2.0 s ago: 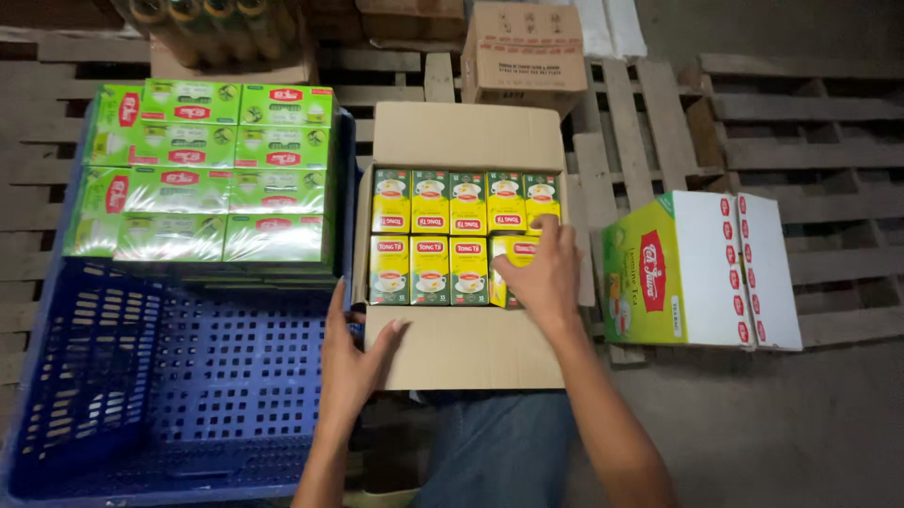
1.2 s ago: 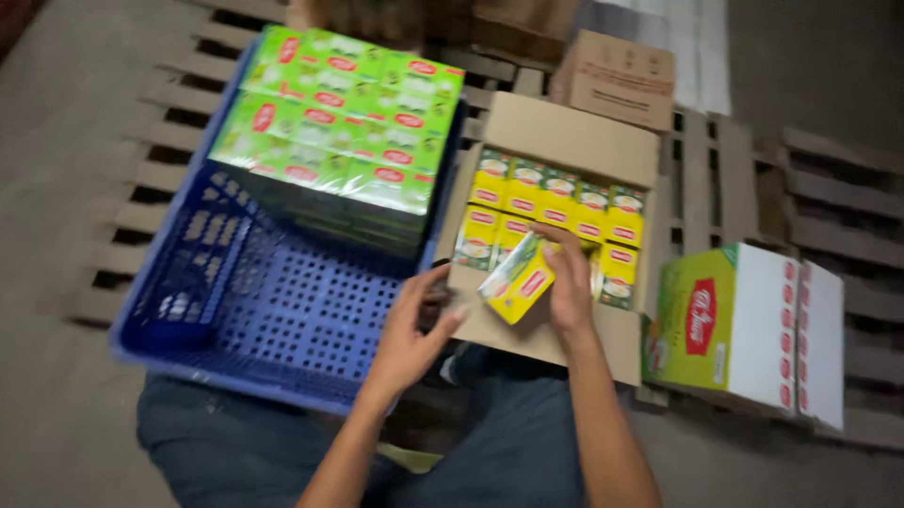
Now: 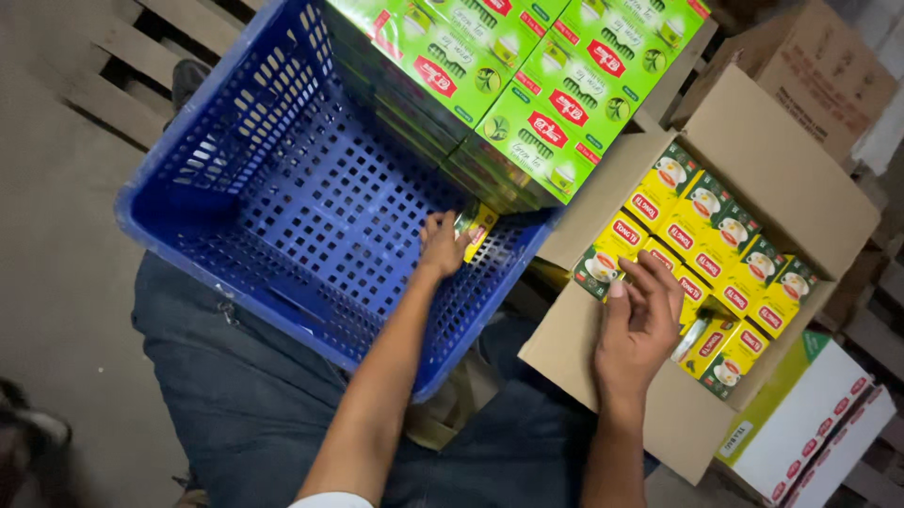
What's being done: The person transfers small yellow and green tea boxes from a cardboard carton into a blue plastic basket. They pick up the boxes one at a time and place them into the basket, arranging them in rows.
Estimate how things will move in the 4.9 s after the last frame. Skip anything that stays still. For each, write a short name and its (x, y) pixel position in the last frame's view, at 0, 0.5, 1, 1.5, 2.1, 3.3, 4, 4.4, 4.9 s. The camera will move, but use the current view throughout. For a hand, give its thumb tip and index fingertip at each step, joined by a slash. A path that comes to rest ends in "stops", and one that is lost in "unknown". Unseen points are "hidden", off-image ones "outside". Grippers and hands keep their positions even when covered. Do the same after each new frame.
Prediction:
small yellow and green tea box: (749, 278) (749, 278) (749, 278) (749, 278) (749, 278) (747, 264) (753, 271) (833, 293) (622, 313)
left hand: (475, 231)/(456, 213) (467, 231)/(452, 215) (470, 232)/(449, 216) (473, 249)/(456, 217) (474, 236)/(445, 208) (481, 281)/(480, 252) (471, 270)/(466, 247) (512, 273)/(513, 246) (595, 311)/(600, 238)
right hand: (618, 286)/(627, 264) (624, 292)/(634, 270) (622, 294)/(632, 273) (635, 295)/(643, 273) (677, 327)/(688, 305) (689, 298)/(766, 235) (690, 296)/(776, 239) (746, 312)/(841, 275) (561, 367)/(642, 293)

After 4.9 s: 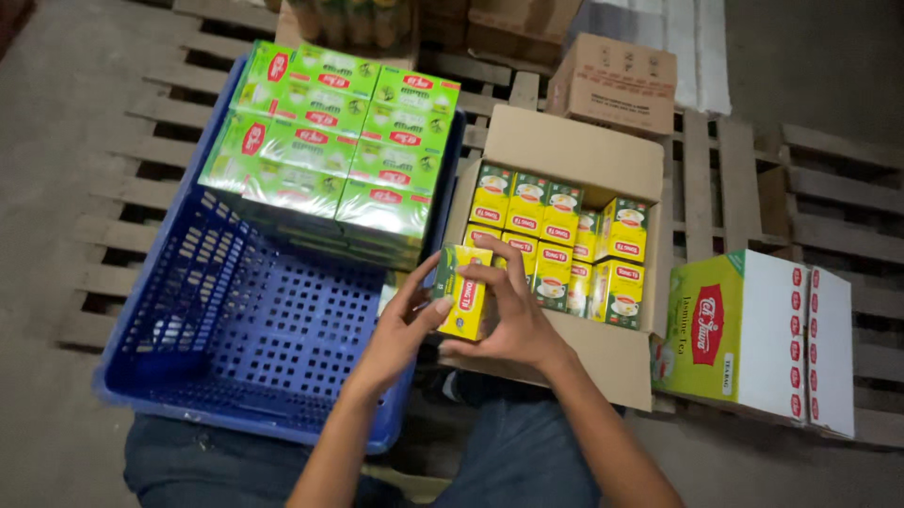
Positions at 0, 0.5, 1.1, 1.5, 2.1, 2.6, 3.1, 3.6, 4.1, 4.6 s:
small yellow and green tea box: (465, 292) (332, 293) (380, 291) (373, 289) (370, 284) stops
small yellow and green tea box: (621, 294) (621, 294) (621, 294) (621, 294) (621, 294) (621, 294) (621, 294) (621, 294) (609, 281) (607, 282)
left hand: (451, 301)/(440, 251) (329, 300)/(316, 273) (373, 295)/(364, 283) (376, 293)/(359, 281) (395, 300)/(349, 274) (399, 303)/(349, 279) (392, 310)/(361, 273) (398, 316)/(403, 302) (394, 317)/(395, 304) (396, 314)/(394, 303)
right hand: (442, 353)/(459, 270) (472, 302)/(475, 264) (468, 308)/(469, 279) (468, 305)/(470, 276) (470, 311)/(469, 276) (484, 307)/(485, 273) (553, 313)/(551, 290) (621, 281)/(630, 260) (580, 287)/(624, 254) (577, 284)/(622, 254)

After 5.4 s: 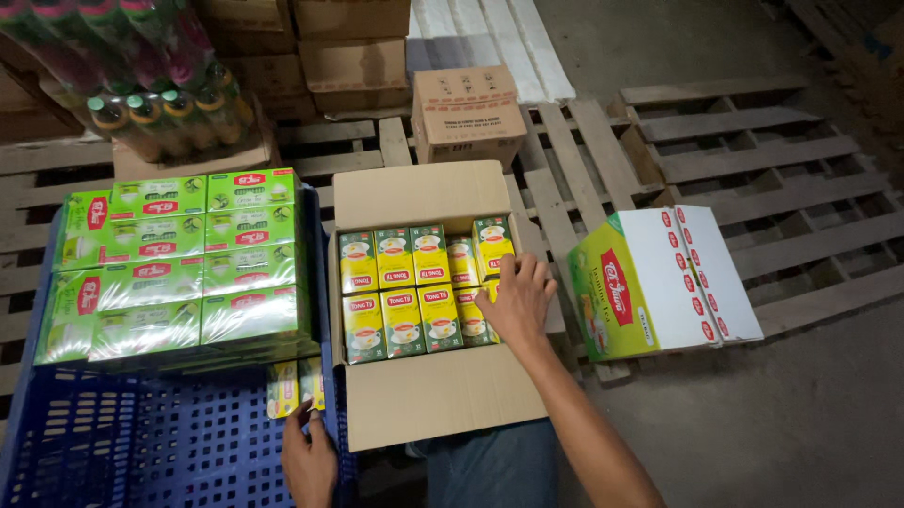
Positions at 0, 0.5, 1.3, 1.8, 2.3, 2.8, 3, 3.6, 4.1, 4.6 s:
small yellow and green tea box: (497, 303) (500, 297) (500, 298) (502, 296) (466, 311) (317, 413) (289, 431) (326, 440) (342, 434) (338, 432)
left hand: (312, 414)/(310, 401) (312, 418)/(309, 402) (314, 417)/(312, 404) (314, 414)/(311, 401) (314, 421)/(303, 403) (312, 438)/(278, 384) (306, 449)/(268, 393) (338, 462)/(323, 451) (340, 432)/(335, 433) (346, 436)/(330, 415)
right hand: (485, 291)/(507, 268) (479, 313)/(510, 278) (479, 313)/(516, 272) (481, 301)/(519, 282) (471, 309)/(483, 273) (329, 427)/(325, 358) (307, 438)/(304, 369) (333, 375)/(330, 365) (325, 384)/(325, 371) (326, 381)/(325, 366)

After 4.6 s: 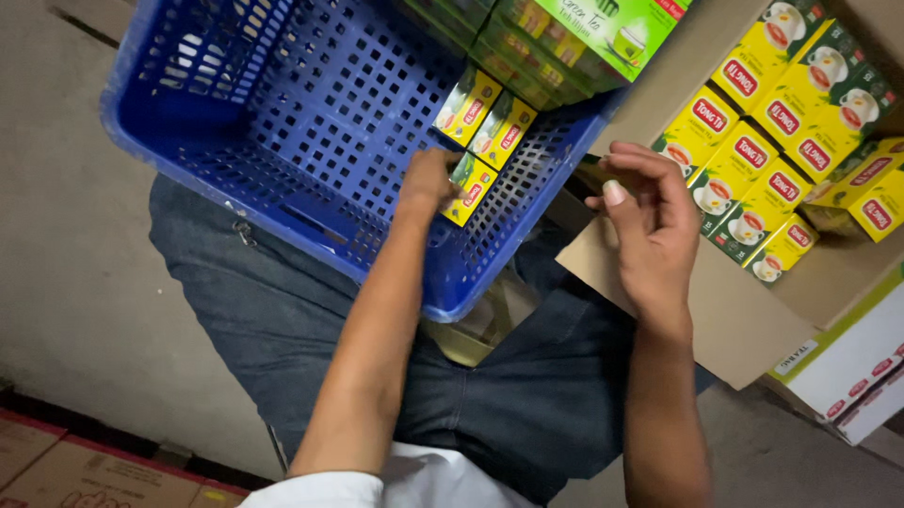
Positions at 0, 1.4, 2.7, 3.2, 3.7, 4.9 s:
small yellow and green tea box: (869, 193) (869, 193) (873, 170) (894, 189) (727, 227) (425, 175)
left hand: (464, 194)/(463, 162) (463, 202)/(457, 183) unknown
right hand: (610, 185)/(614, 161) (723, 276)/(727, 260) (824, 174)/outside (881, 198)/outside (755, 251)/(799, 181) (720, 229)/(732, 190)

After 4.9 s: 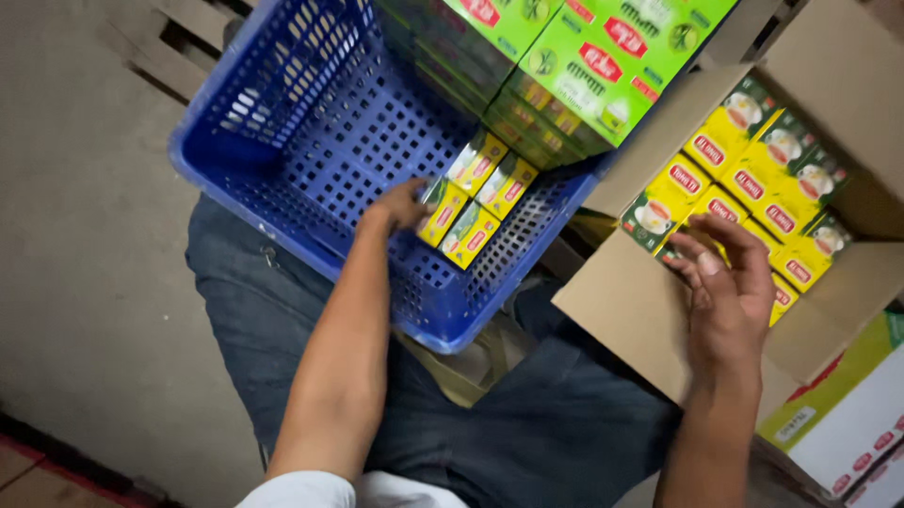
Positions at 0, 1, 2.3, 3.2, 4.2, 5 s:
small yellow and green tea box: (804, 195) (804, 195) (804, 195) (804, 195) (788, 180) (809, 182)
left hand: (433, 208)/(429, 178) (426, 234)/(454, 164) (438, 246)/(445, 172) (465, 205)/(445, 156) (458, 265)/(448, 246) (461, 266)/(451, 244)
right hand: (704, 254)/(714, 223) (702, 253)/(716, 227) (718, 252)/(726, 231) (744, 280)/(750, 254) (808, 158)/(804, 186) (841, 157)/(828, 174)

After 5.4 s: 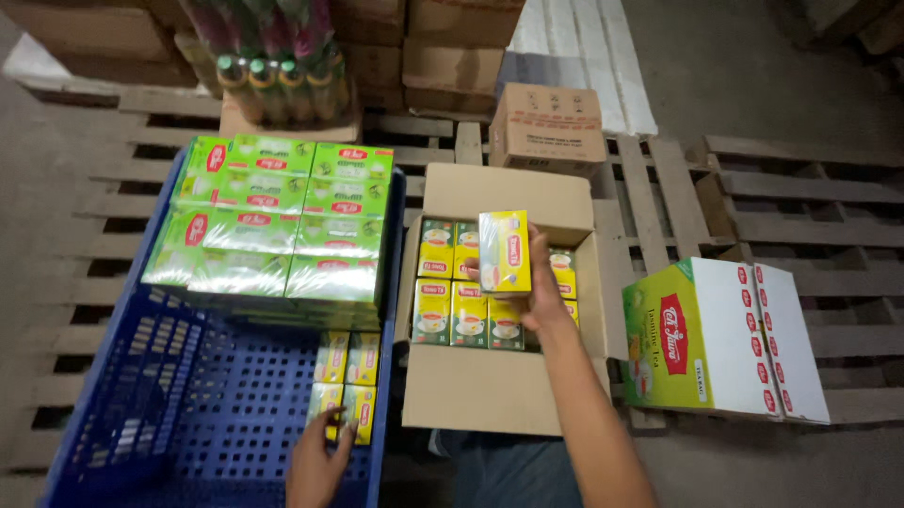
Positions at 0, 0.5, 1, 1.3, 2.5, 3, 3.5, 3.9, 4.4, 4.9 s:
small yellow and green tea box: (504, 251) (362, 369) (303, 414) (340, 467) (349, 462) (356, 463) (350, 460) (347, 461) stops
left hand: (355, 424)/(346, 408) (368, 396)/(340, 346) (318, 436)/(297, 379) (339, 484)/(345, 434) (342, 458)/(340, 423) (337, 463)/(327, 451) (339, 460)/(325, 446) (320, 446)/(318, 443) (329, 444)/(313, 415) (344, 431)/(313, 379)
right hand: (534, 240)/(503, 224) (370, 378)/(370, 313) (379, 356)/(377, 321) (380, 352)/(379, 323) (375, 347)/(375, 327) (370, 350)/(372, 330) (372, 352)/(372, 331) (379, 354)/(379, 331) (429, 339)/(426, 314) (432, 340)/(426, 314)

